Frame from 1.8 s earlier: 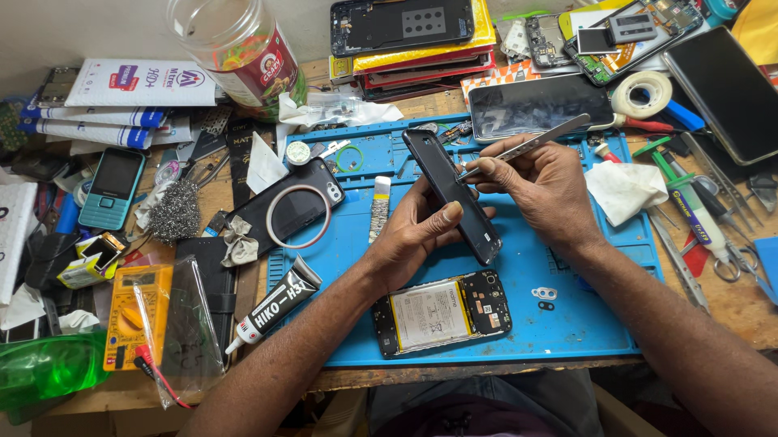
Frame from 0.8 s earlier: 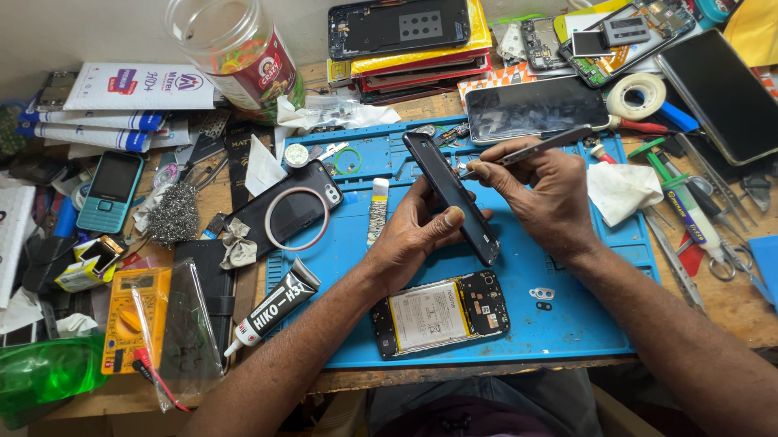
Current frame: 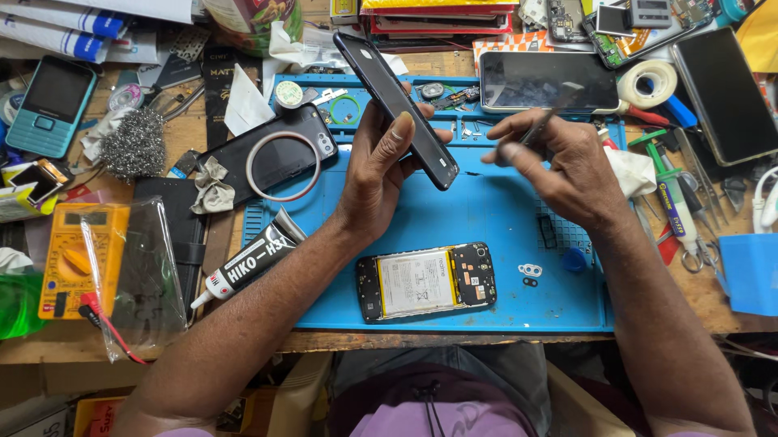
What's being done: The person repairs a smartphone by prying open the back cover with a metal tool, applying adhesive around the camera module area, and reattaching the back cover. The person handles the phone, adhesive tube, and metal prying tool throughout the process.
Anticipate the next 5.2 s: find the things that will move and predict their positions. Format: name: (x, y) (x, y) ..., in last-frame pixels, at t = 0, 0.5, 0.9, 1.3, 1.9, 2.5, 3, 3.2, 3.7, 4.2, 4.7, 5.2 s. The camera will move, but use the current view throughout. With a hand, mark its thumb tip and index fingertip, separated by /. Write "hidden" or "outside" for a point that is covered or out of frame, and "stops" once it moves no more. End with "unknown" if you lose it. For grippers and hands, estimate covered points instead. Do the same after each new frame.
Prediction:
phone back cover: (396, 109) (381, 104) (474, 161) (488, 179) (482, 180) stops
metal tweezers: (537, 126) (484, 166) (541, 113) (509, 131) (503, 122) (502, 123) (500, 122) (499, 124) stops
left hand: (400, 125)/(407, 87) (389, 120)/(389, 77) (487, 182)/(479, 130) (508, 215)/(494, 144) (500, 206)/(479, 151) (501, 206)/(483, 151) (501, 204)/(481, 153) (502, 208)/(482, 154) (503, 207)/(489, 155) (503, 208)/(485, 157) stops
right hand: (504, 148)/(495, 135) (484, 182)/(486, 169) (511, 141)/(515, 140) (495, 152)/(506, 148) (484, 152)/(483, 155) (487, 153)/(485, 159) (493, 149)/(489, 156) (488, 154)/(490, 158) (492, 149)/(487, 167) (490, 152)/(487, 171) (487, 159)/(488, 170) (490, 149)/(491, 164)

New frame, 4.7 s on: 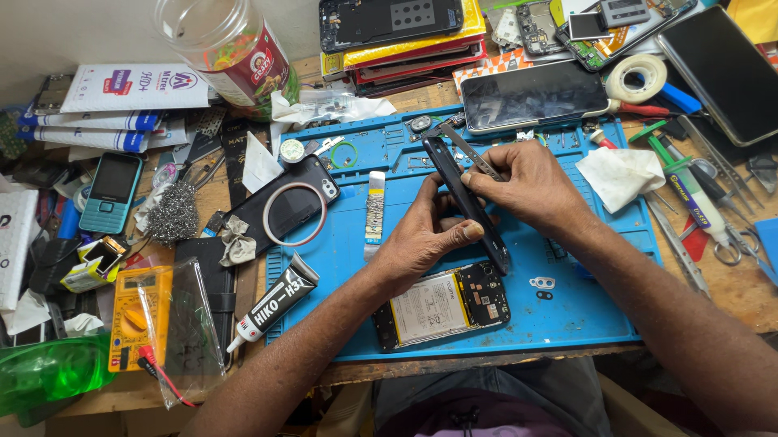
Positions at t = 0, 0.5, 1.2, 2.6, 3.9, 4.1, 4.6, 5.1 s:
phone back cover: (467, 204) (465, 203) (465, 204) (458, 195) stops
metal tweezers: (470, 152) (465, 149) (466, 155) (525, 143) (529, 143) (524, 146) stops
left hand: (479, 227)/(465, 177) (473, 224)/(463, 179) (475, 225)/(465, 178) (462, 204)/(467, 178) (449, 198)/(462, 175) stops
right hand: (466, 180)/(473, 189) (467, 171)/(474, 184) (466, 177)/(472, 179) (478, 170)/(472, 160) (480, 171)/(479, 163) (481, 174)/(479, 167) (483, 178)/(477, 169) (482, 172)/(480, 164)

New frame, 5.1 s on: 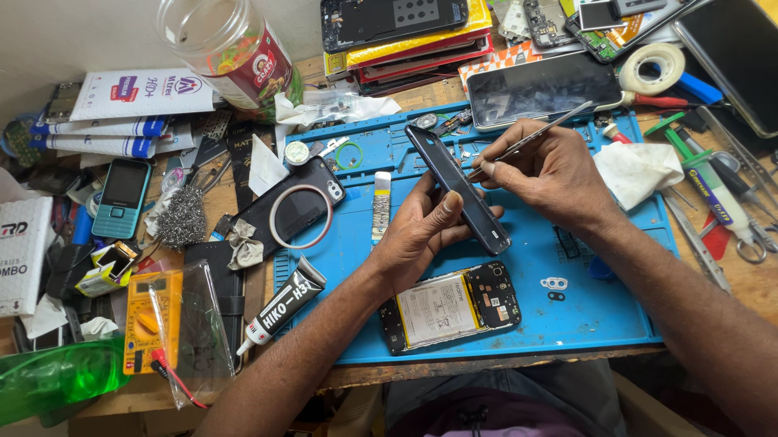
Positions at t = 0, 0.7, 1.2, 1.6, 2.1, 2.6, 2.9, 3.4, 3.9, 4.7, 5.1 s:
phone back cover: (458, 189) (459, 188) (458, 188) (456, 186) (432, 178) (446, 169) (498, 203) (493, 196) (415, 263) (480, 282) (506, 318)
metal tweezers: (530, 140) (520, 155) (526, 143) (565, 96) (564, 206) stops
silver camera lens frame: (554, 283) (554, 283) (554, 283) (554, 283) (554, 283) (554, 283) (554, 283) (554, 283) (562, 284) (592, 254) (522, 248)
left hand: (452, 193)/(465, 169) (454, 195)/(465, 167) (453, 192)/(465, 166) (441, 181)/(477, 177) (393, 164)/(455, 156) (442, 182)/(468, 163) (485, 260)/(463, 172) (482, 242)/(460, 166) (365, 262)/(438, 242) (428, 263)/(505, 247) (451, 291)/(533, 286)
right hand: (489, 167)/(486, 159) (486, 178)/(480, 168) (485, 171)/(483, 161) (542, 146)/(542, 89) (606, 210)/(617, 181) (550, 301)/(553, 244) (608, 269)/(630, 235) (628, 258)/(651, 228) (566, 284)/(566, 268) (602, 266)/(596, 253) (537, 252)/(527, 232)

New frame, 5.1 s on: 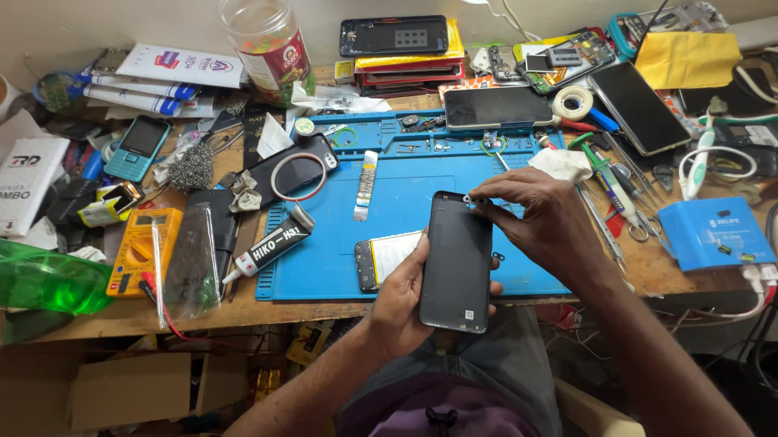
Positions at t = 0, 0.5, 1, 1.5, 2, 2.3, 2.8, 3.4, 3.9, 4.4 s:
phone back cover: (457, 261) (452, 262) (448, 254) (462, 233) (515, 197) (507, 199) (515, 229) (489, 199) (503, 224) (491, 231)
silver camera lens frame: (472, 200) (469, 208) (453, 199) (428, 185) (471, 161) (459, 167) (462, 196) (439, 172) (451, 197) (450, 216)
thin tape ring: (298, 176) (298, 176) (298, 176) (298, 176) (298, 176) (298, 176) (299, 173) (266, 187) stops
left hand: (419, 235)/(478, 238) (418, 237)/(474, 239) (413, 238)/(461, 227) (451, 252)/(451, 208) (396, 283)/(390, 224) (377, 257)/(372, 204) (315, 191)/(303, 162) (369, 223)/(367, 177) (414, 231)/(413, 191) (447, 219)/(455, 217)
right hand: (482, 209)/(476, 193) (483, 214)/(477, 198) (498, 225)/(504, 197) (480, 289)/(508, 204) (529, 251)/(546, 178) (525, 241)/(537, 173) (545, 270)/(544, 194) (525, 242)/(520, 166) (536, 271)/(536, 191) (499, 245)/(491, 208)

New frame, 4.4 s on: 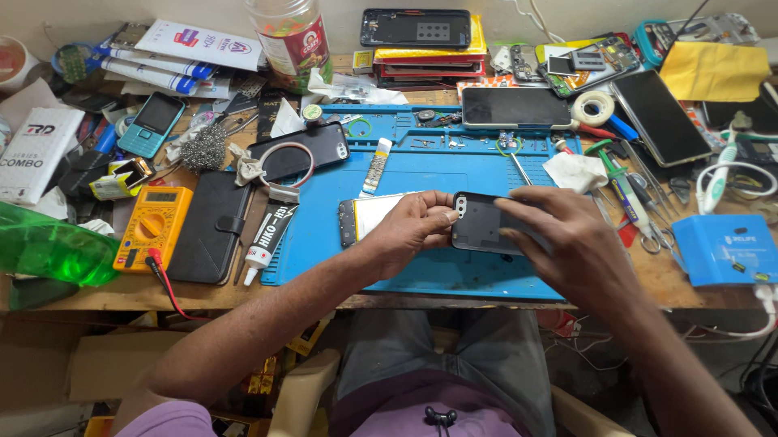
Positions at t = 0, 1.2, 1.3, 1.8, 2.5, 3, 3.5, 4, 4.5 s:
phone back cover: (501, 225) (360, 178) (373, 184) (439, 223) (446, 223) stops
opened phone with exposed battery: (379, 218) (375, 223) (350, 207) stops
black and white HIKO adhesive tube: (270, 231) (270, 231) (270, 231) (270, 231) (270, 231) (270, 231) (248, 236) (432, 335) (474, 331)
silver camera lens frame: (461, 208) hidden hidden (522, 248) (467, 266) stops
small black camera lens cover: (502, 257) (502, 257) (502, 257) (512, 251) (530, 238) (524, 250) stops
small white tube cap: (250, 277) (250, 277) (250, 277) (250, 277) (250, 277) (250, 277) (297, 291) (350, 307) (408, 325)
left hand: (457, 211)/(464, 211) (296, 212)/(289, 177) (313, 217)/(307, 182) (399, 240)/(396, 207) (407, 256)/(408, 219) (191, 191)/(183, 183) (256, 271)/(239, 230) (432, 354)/(426, 317) (414, 331)/(401, 323)
right hand: (508, 239)/(502, 201) (401, 259)/(405, 247) (416, 257)/(413, 225) (529, 251)/(528, 241) (546, 259)/(545, 242) (563, 241)/(567, 223) (507, 274)/(506, 246) (458, 331)/(465, 275) (499, 343)/(494, 314)

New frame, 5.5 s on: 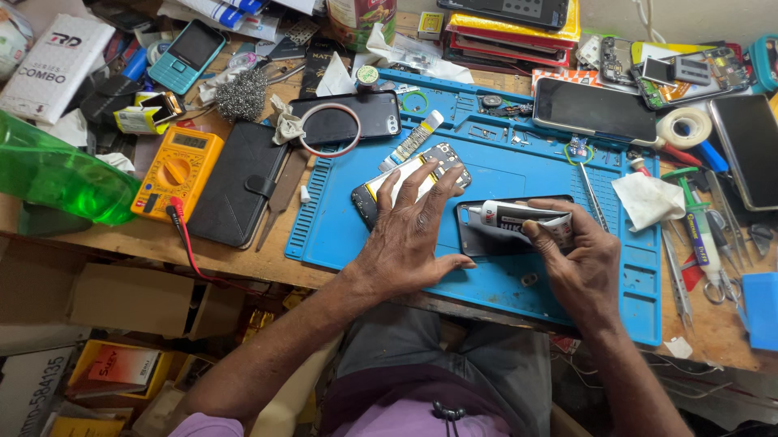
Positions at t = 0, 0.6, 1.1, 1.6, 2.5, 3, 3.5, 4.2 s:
right hand: (525, 228)/(532, 207) (519, 229)/(526, 210) (518, 229)/(523, 211) (517, 230)/(524, 210) (515, 233)/(522, 214) (517, 237)/(523, 216) (518, 240)/(525, 219) (520, 242)/(526, 223)

